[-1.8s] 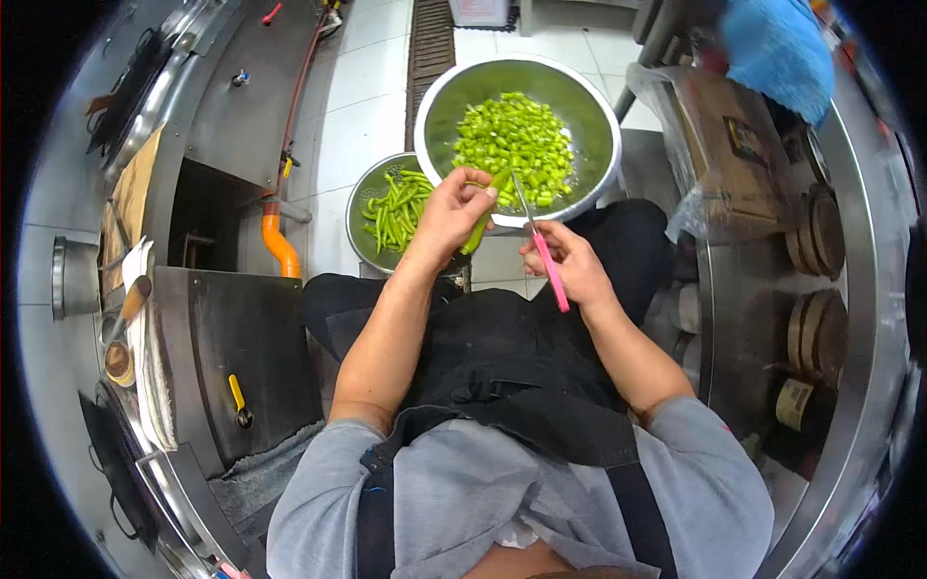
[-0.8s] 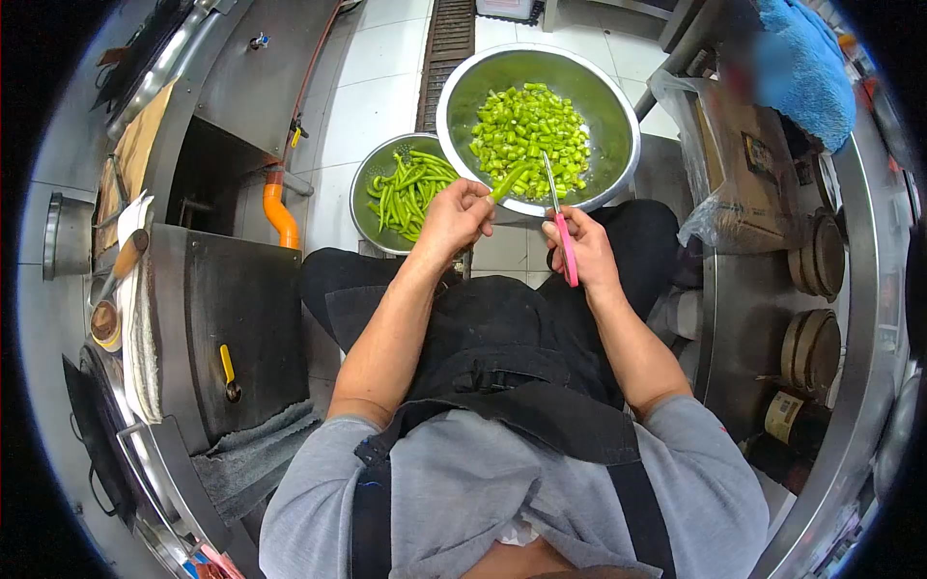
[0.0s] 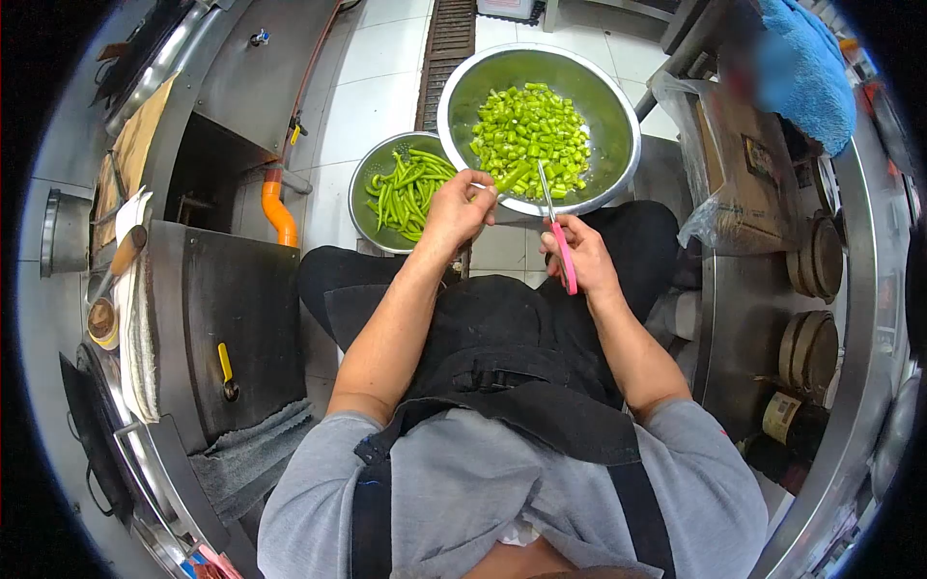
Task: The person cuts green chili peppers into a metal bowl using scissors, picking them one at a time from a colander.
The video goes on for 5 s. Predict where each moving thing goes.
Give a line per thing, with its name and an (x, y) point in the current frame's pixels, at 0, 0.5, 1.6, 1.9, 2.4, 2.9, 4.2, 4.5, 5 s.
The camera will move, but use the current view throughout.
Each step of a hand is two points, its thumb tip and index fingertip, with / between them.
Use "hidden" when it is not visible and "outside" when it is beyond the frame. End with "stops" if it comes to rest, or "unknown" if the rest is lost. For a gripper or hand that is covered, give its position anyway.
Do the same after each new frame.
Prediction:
pink-handled scissors: (556, 226) (550, 223) (556, 219) (543, 224) (547, 228) (544, 226) (538, 233) (540, 225) (580, 194)
left hand: (496, 193)/(494, 187) (506, 195)/(504, 191) (497, 191)/(493, 186) (510, 196)/(507, 190) (499, 186)/(496, 177) (511, 198)/(507, 189) (511, 187)/(506, 183) (516, 189)/(511, 184) (484, 142)/(480, 125)
right hand: (542, 237)/(544, 225) (536, 230)/(538, 227) (541, 228)/(543, 222) (532, 232)/(531, 218) (532, 238)/(534, 226) (531, 235)/(531, 229) (525, 242)/(524, 226) (528, 235)/(527, 226) (565, 201)/(570, 188)

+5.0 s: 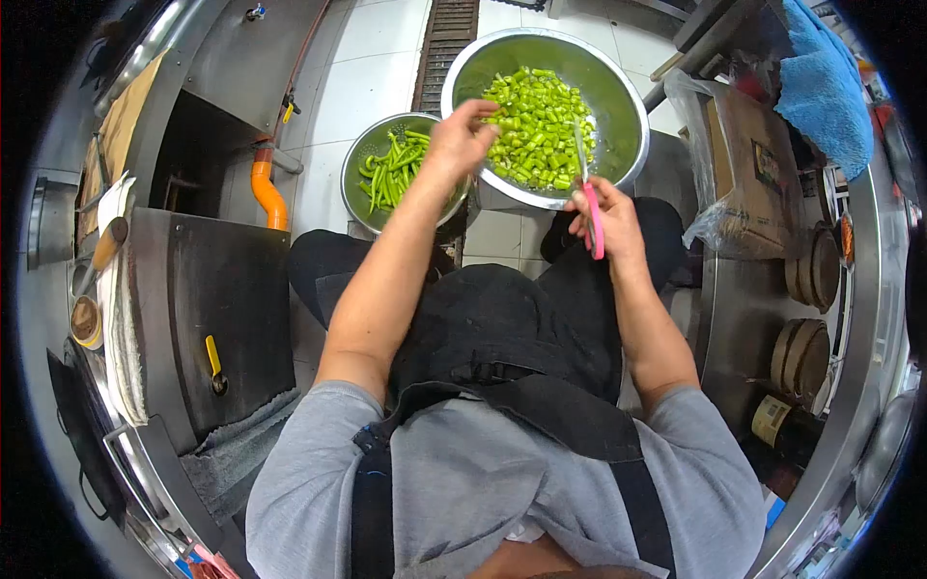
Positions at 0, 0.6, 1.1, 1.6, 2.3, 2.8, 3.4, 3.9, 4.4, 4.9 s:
pink-handled scissors: (588, 188) (647, 165) (644, 151) (643, 148) (599, 221) (546, 205) stops
green chili pepper: hidden hidden hidden hidden (392, 137) (496, 176) (485, 169) (497, 171) (509, 184) (514, 187)
left hand: (492, 129)/(487, 110) (378, 211)/(374, 217) (397, 178)/(388, 170) (404, 180)/(403, 177) (401, 169)/(399, 159) (501, 224)/(495, 202) (496, 217)/(489, 197) (503, 221)/(499, 203) (507, 225)/(507, 209) (507, 221)/(513, 210)
right hand: (574, 195)/(578, 181) (636, 161)/(638, 150) (640, 142)/(643, 145) (632, 145)/(640, 145) (588, 213)/(584, 185) (533, 214)/(524, 198) (527, 209)/(521, 200) (530, 212)/(528, 204) stops

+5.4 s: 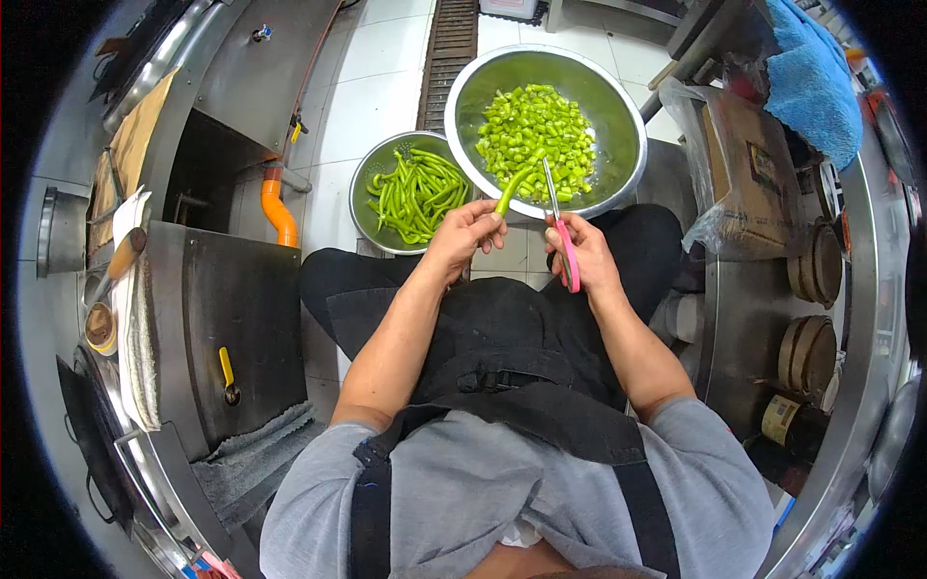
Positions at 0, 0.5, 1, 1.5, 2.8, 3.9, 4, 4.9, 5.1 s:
pink-handled scissors: (559, 223) (554, 222) (553, 220) (547, 224) (546, 230) (544, 225) (545, 223) (639, 167) (634, 163)
left hand: (500, 217)/(507, 208) (496, 210)/(505, 204) (508, 205)/(515, 201) (510, 194)/(511, 194) (513, 192)/(510, 186) (519, 189)/(515, 183) (518, 185)/(515, 178) (378, 183)/(375, 179) (399, 190)/(397, 188)
right hand: (545, 234)/(546, 224) (543, 234)/(543, 228) (540, 230)/(540, 218) (535, 239)/(536, 224) (534, 243)/(534, 228) (530, 238)/(531, 226) (533, 236)/(535, 225) (628, 166)/(631, 153) (627, 159)/(631, 150)

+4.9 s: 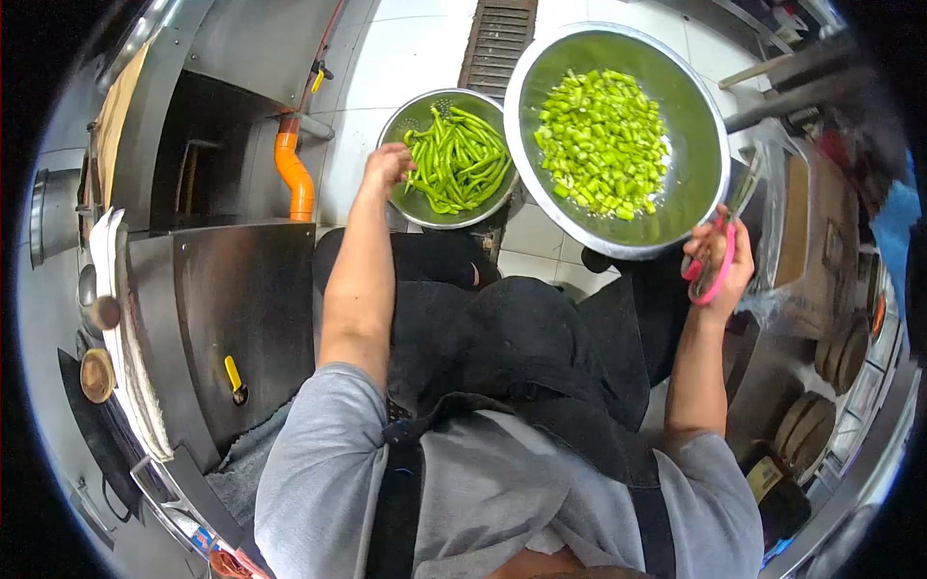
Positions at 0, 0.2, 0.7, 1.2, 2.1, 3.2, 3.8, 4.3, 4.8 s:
pink-handled scissors: (726, 232) (722, 224) (723, 204) (722, 224) (636, 274) (635, 276) (628, 285) (632, 282) (631, 277)
green chili pepper: hidden hidden hidden hidden (582, 231) (599, 239) (595, 227) (596, 234) (608, 241)
left hand: (410, 154)/(407, 147) (433, 158)/(430, 154) (451, 121)/(450, 114) (435, 165)/(430, 168) (532, 244)/(529, 241) (558, 237)/(551, 239) (557, 229)/(549, 229) (568, 227)/(561, 227) (583, 240)/(577, 235)
right hand: (716, 230)/(720, 208) (719, 221)/(720, 201) (722, 203)/(726, 196) (718, 217)/(717, 202) (616, 296)/(633, 256) (618, 296)/(621, 266) (613, 300)/(612, 277) (618, 296)/(616, 277) (612, 293)/(614, 264)

